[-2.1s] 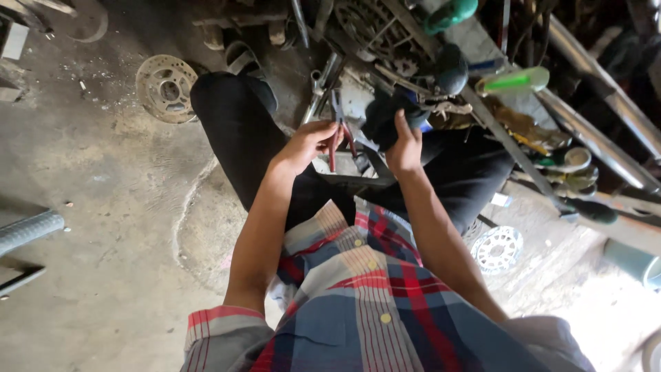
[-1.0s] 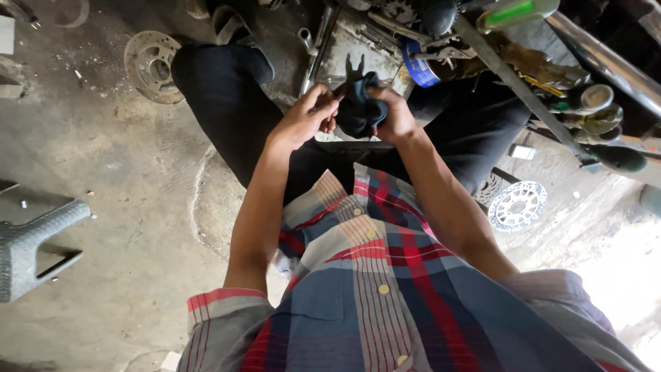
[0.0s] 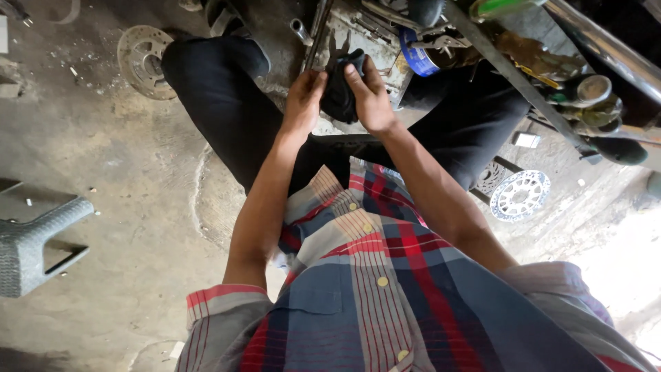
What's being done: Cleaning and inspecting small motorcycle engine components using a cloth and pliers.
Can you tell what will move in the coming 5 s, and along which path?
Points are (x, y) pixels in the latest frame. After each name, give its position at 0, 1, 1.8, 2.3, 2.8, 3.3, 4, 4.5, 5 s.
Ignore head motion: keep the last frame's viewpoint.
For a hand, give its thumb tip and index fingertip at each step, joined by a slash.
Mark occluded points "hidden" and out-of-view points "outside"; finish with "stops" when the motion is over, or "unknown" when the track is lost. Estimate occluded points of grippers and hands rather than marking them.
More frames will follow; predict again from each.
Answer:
red-handled pliers: (337, 64) (343, 55) (313, 52) (315, 57) (324, 66) (292, 58) (317, 64) (315, 62) (309, 62)
dark blue cloth: (342, 91) (347, 88) (331, 108) (330, 115) (334, 117) (366, 99) (334, 96) (341, 92) (341, 97)
left hand: (323, 75)/(327, 83) (329, 72)/(332, 79) (302, 64)/(312, 59) (292, 65)/(320, 64) (317, 71)/(310, 56) (300, 61)/(297, 55) (323, 71)/(318, 65) (320, 73)/(318, 64) (310, 70)/(309, 67)
right hand: (351, 68)/(344, 64) (354, 63)/(348, 78) (338, 84)/(341, 86) (340, 89)/(331, 96) (350, 94)/(340, 97) (400, 68)/(379, 81) (337, 76)/(339, 71) (351, 74)/(344, 71) (344, 86)/(353, 95)

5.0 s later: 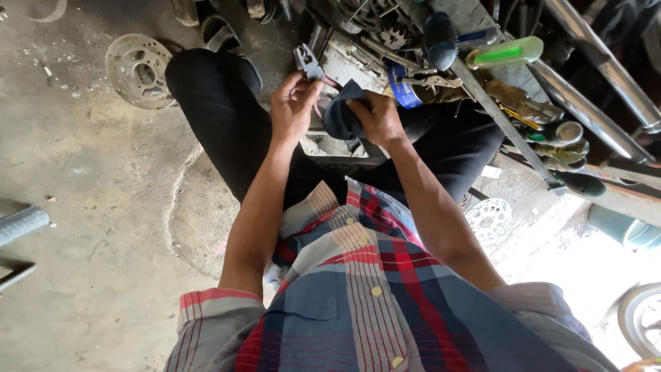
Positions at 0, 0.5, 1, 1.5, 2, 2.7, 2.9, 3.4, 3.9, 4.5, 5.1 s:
red-handled pliers: (319, 79) (319, 79) (338, 99) (347, 107) (350, 113) (344, 114) (337, 115) (354, 91) (383, 77) (383, 76) (367, 81)
dark blue cloth: (345, 114) (368, 106) (345, 124) (357, 127) (364, 131) (362, 131) (356, 132) (376, 113) (385, 110) (382, 112) (379, 111)
left hand: (320, 86)/(319, 83) (322, 88)/(319, 86) (339, 106)/(331, 99) (348, 118)/(338, 107) (346, 124)/(340, 110) (340, 127)/(336, 110) (334, 127)/(330, 111) (350, 110)/(344, 94) (369, 87)/(369, 79) (369, 84)/(365, 80) (368, 91)/(363, 86)
right hand: (349, 104)/(356, 113) (379, 97)/(375, 97) (348, 113)/(347, 104) (356, 121)/(357, 113) (365, 112)/(358, 113) (361, 114)/(352, 109) (356, 115)/(348, 111) (376, 95)/(363, 99) (399, 75)/(378, 83) (391, 81)/(372, 84) (394, 79)/(370, 85)

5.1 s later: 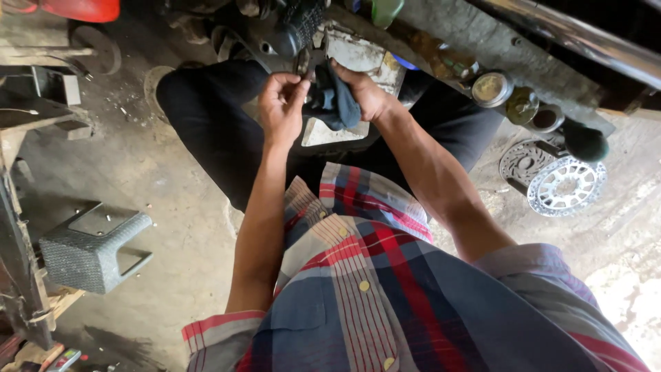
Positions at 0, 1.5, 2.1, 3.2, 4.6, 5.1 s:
red-handled pliers: (306, 74) (305, 81) (287, 74) (276, 96) (333, 90) (311, 104)
dark blue cloth: (333, 99) (326, 83) (326, 111) (328, 85) (339, 107) (346, 95)
left hand: (307, 85)/(300, 82) (314, 89)/(299, 89) (270, 82)/(259, 89) (274, 107)/(282, 106) (351, 120)/(333, 109) (332, 112)/(313, 116)
right hand: (336, 61)/(315, 75) (317, 80)/(331, 78) (316, 81)/(305, 88) (342, 54)/(323, 63) (348, 95)/(336, 94) (359, 108)/(359, 93)

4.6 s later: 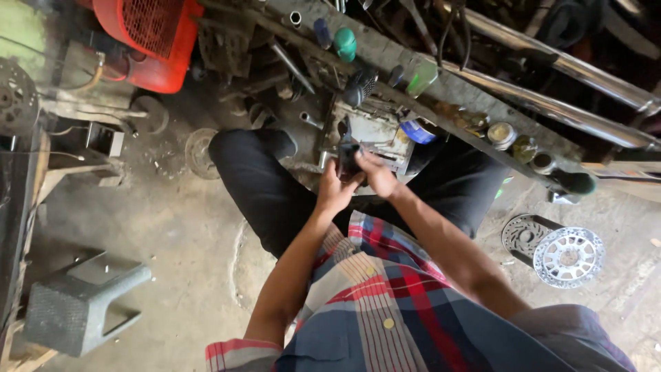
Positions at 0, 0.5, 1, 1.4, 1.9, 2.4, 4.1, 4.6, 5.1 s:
red-handled pliers: (347, 148) (329, 156) (356, 176) (365, 182) (334, 175) (336, 173) (351, 191) (351, 188) (342, 168)
dark blue cloth: (351, 162) (357, 153) (346, 151) (357, 155) (358, 158) (362, 153) (363, 166) (368, 163) (372, 156)
left hand: (361, 173)/(346, 163) (346, 164)/(329, 165) (362, 184)/(349, 179) (365, 192)/(354, 186) (347, 183)/(329, 168) (339, 182)/(331, 160) (356, 207)/(354, 208) (354, 194)/(346, 194) (347, 187)/(338, 184)
right hand: (360, 153)/(349, 151) (368, 165)/(369, 153) (346, 166)/(343, 168) (355, 151)/(344, 149) (361, 128)/(335, 146) (377, 122)/(351, 138) (364, 141)/(364, 151) (365, 143)/(369, 153) (387, 129)/(374, 128)

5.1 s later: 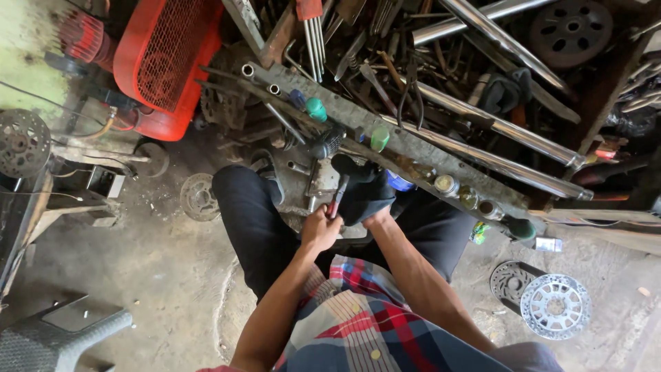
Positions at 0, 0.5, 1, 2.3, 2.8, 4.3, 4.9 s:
red-handled pliers: (336, 202) (344, 213) (352, 225) (343, 212) (341, 207) (316, 181) (314, 185)
dark blue cloth: (362, 191) (344, 199) (350, 200) (352, 191) (341, 192) (331, 196) (331, 205)
left hand: (340, 219)/(332, 216) (343, 229)/(329, 210) (358, 240)/(352, 238) (345, 225)/(334, 219) (346, 219)/(323, 208) (312, 168)/(311, 168) (309, 175)/(308, 168)
right hand: (377, 167)/(364, 165) (350, 190)/(346, 181) (345, 184)/(346, 185) (360, 181)/(347, 189) (348, 186)/(338, 202) (333, 191)/(326, 191) (338, 191)/(334, 202)

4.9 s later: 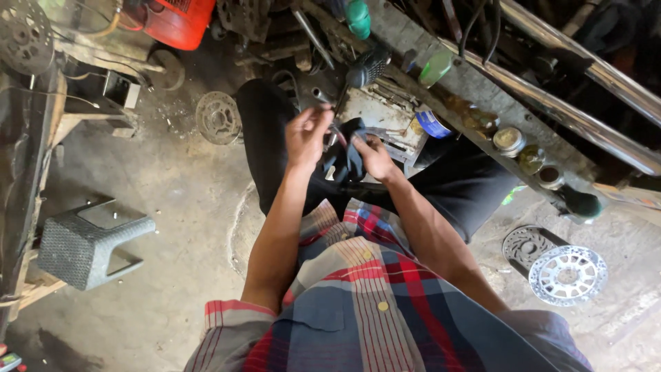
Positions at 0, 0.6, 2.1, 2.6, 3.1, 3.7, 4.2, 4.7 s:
red-handled pliers: (333, 126) (342, 109) (345, 115) (357, 93) (362, 112) (351, 103) (345, 101) (341, 106)
dark blue cloth: (346, 151) (358, 142) (353, 127) (350, 125) (356, 137) (357, 127) (362, 131) (368, 131)
left hand: (328, 113)/(328, 105) (281, 115)/(322, 100) (335, 96)/(341, 90) (333, 97)/(343, 83) (345, 124)/(345, 125) (341, 107)/(338, 117) stops
right hand: (356, 136)/(350, 148) (367, 127)/(355, 131) (374, 105)/(348, 109) (374, 102)/(355, 101) (378, 111)/(353, 118) (396, 110)/(362, 102) (363, 124)/(363, 133) (374, 118)/(376, 128)

